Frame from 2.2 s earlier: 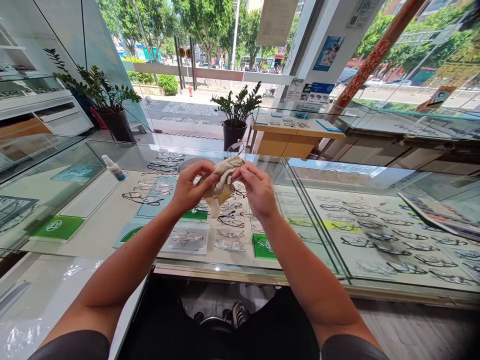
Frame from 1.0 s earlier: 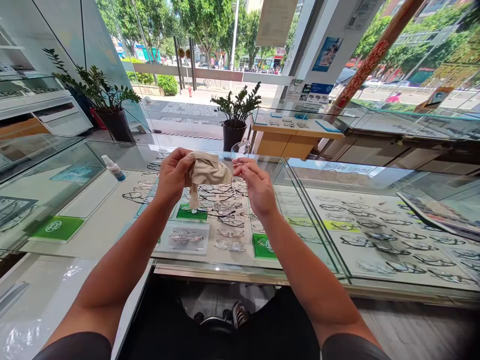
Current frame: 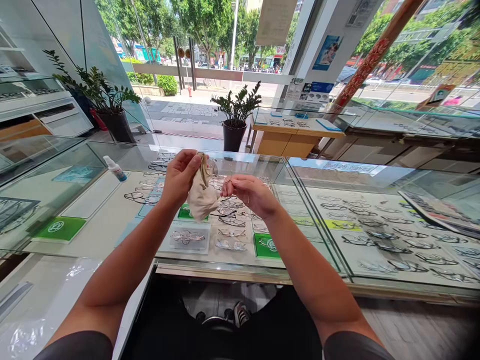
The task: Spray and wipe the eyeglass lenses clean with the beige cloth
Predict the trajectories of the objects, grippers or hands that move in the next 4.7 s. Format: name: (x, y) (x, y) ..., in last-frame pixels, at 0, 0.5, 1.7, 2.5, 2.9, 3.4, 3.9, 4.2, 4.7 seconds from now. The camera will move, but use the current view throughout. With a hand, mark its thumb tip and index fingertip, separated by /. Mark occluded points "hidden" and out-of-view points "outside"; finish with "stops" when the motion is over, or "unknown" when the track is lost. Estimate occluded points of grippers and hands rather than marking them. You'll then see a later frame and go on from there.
beige cloth: (203, 194) (207, 194) (204, 193) (193, 183) (192, 178) (201, 176) (204, 161) (210, 167) (210, 163)
thin gold-rimmed eyeglasses: (218, 184) (220, 180) (226, 166) (245, 89) (244, 92) (252, 93) (257, 94) (260, 96) (253, 99)
left hand: (203, 158)/(200, 158) (209, 170)/(212, 165) (223, 181)/(203, 159) (232, 118)/(190, 74) (232, 120)/(189, 73) (239, 126)/(206, 84) (234, 115)/(213, 93) (233, 119)/(214, 103) (237, 123)/(209, 101)
right hand: (230, 181)/(229, 194) (233, 184)/(237, 197) (253, 176)/(249, 158) (272, 127)/(302, 64) (272, 124)/(292, 70) (281, 120)/(291, 78) (281, 116)/(296, 79) (282, 117)/(297, 85) (282, 115)/(289, 83)

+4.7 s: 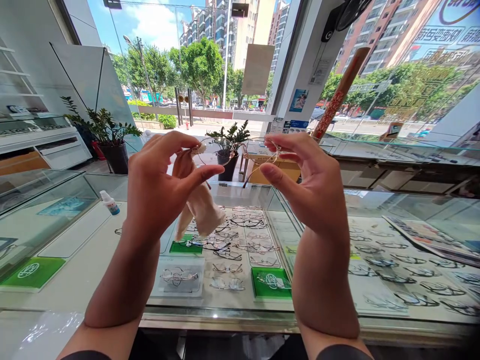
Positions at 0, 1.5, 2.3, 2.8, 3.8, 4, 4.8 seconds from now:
beige cloth: (202, 203) (210, 196) (195, 171) (200, 177) (206, 184) (212, 187) (222, 201)
thin gold-rimmed eyeglasses: (236, 153) (235, 141) (234, 131) (237, 135) (239, 145) (237, 147) (240, 173)
left hand: (225, 170)/(202, 154) (236, 169)/(210, 142) (225, 157)/(201, 128) (224, 162)/(200, 127) (225, 170)/(202, 131) (223, 169)/(204, 132) (234, 191)/(227, 155)
right hand: (258, 166)/(262, 142) (253, 156)/(257, 120) (253, 156)/(265, 118) (284, 143)/(269, 120) (283, 143)/(274, 113) (279, 143)/(268, 119) (246, 168)/(244, 174)

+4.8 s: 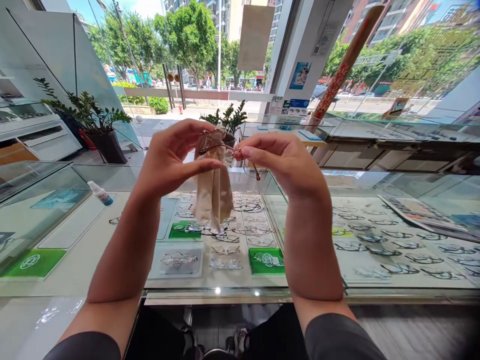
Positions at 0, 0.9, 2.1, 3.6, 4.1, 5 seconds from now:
beige cloth: (213, 187) (212, 219) hidden hidden (180, 210) (170, 209)
thin gold-rimmed eyeglasses: (231, 155) (231, 131) hidden hidden hidden hidden
left hand: (225, 175)/(217, 135) (243, 152)/(236, 161) (246, 211)/(242, 214) (247, 201)/(246, 201) (215, 164)/(211, 170) (215, 162)/(210, 169)
right hand: (238, 150)/(236, 157) (242, 138)/(241, 149) (275, 156)/(277, 162) (270, 168)/(270, 163) (248, 176)/(241, 173) (218, 164)/(223, 168)

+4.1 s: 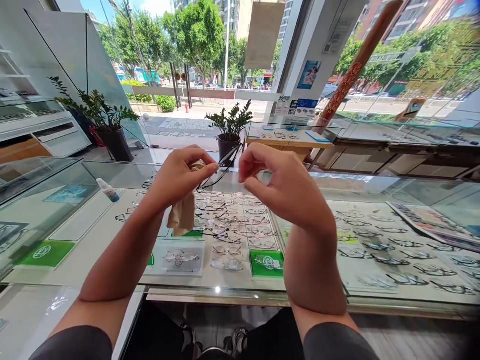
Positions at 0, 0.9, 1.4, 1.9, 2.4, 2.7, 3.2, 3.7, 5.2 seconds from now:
beige cloth: (183, 210) (172, 209) (175, 209) (173, 207) (179, 207) (181, 207) (186, 206) (186, 198) (164, 208)
black-rimmed eyeglasses: (217, 170) (218, 162) (220, 161) (215, 158) (217, 158) (218, 158) (221, 156) (205, 135) (228, 140)
left hand: (219, 166)/(215, 171) (219, 165)/(214, 171) (219, 165)/(213, 170) (215, 162)/(212, 167) (218, 162)/(214, 167) (220, 162)/(215, 167) (223, 159)/(219, 165) (207, 140)/(206, 147) (193, 149)/(189, 154)
right hand: (251, 180)/(244, 177) (222, 167)/(226, 171) (225, 168)/(229, 172) (261, 141)/(258, 140) (225, 154)/(231, 133) (231, 154)/(232, 127) (242, 155)/(233, 122) (250, 156)/(237, 143) (214, 159)/(218, 152)

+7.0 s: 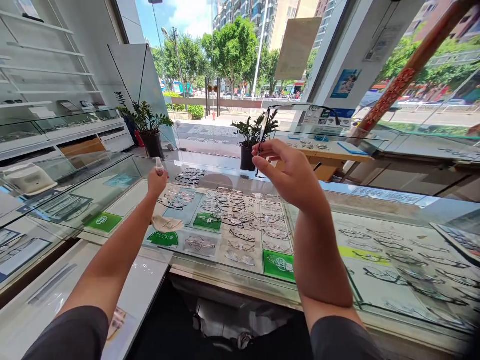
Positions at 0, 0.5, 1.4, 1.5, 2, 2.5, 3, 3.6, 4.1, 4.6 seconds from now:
black-rimmed eyeglasses: (263, 141) (251, 175) (242, 183) (242, 183) (241, 183) (238, 185) (229, 191) (239, 184) stops
small spray bottle: (160, 168) (212, 175) (213, 183) (212, 182) (212, 184) (209, 183) (217, 187) (224, 192) (194, 169) hidden
left hand: (167, 174)/(165, 173) (228, 178)/(224, 180) (214, 170)/(214, 193) (207, 165)/(212, 193) (203, 164)/(212, 194) (204, 165)/(212, 194) (222, 174)/(218, 198) (231, 186)/(219, 204) (195, 159)/(198, 171) unknown
right hand: (251, 158)/(251, 153) (243, 183)/(244, 180) (236, 189)/(236, 187) (236, 190)/(236, 188) (235, 191)/(234, 189) (235, 191)/(231, 190) (228, 197)/(222, 198) (238, 188)/(231, 188) stops

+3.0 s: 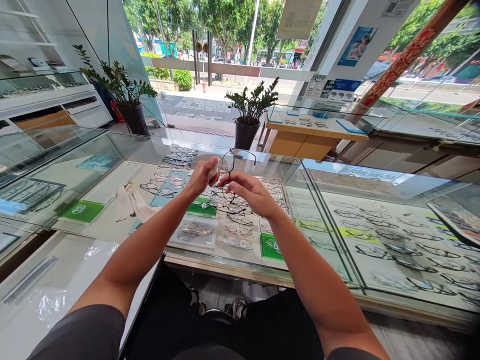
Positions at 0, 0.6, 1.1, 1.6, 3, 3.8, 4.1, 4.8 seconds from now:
beige cloth: (133, 202) (133, 202) (133, 202) (133, 202) (134, 209) (122, 189) (206, 186) (226, 191)
black-rimmed eyeglasses: (229, 175) (240, 167) (243, 166) (243, 164) (256, 160) (263, 158) (263, 157) (248, 162)
small spray bottle: (214, 172) (224, 177) (182, 147) hidden (93, 169) stops
left hand: (219, 154)/(214, 183) (231, 170)/(215, 190) (183, 134)/(188, 150) unknown
right hand: (228, 183)/(219, 184) (239, 171)/(230, 171) (242, 168)/(233, 168) (241, 168)/(231, 167) (257, 159)/(248, 159) (263, 155)/(254, 155) (264, 156)/(252, 155) (248, 167)/(238, 167)

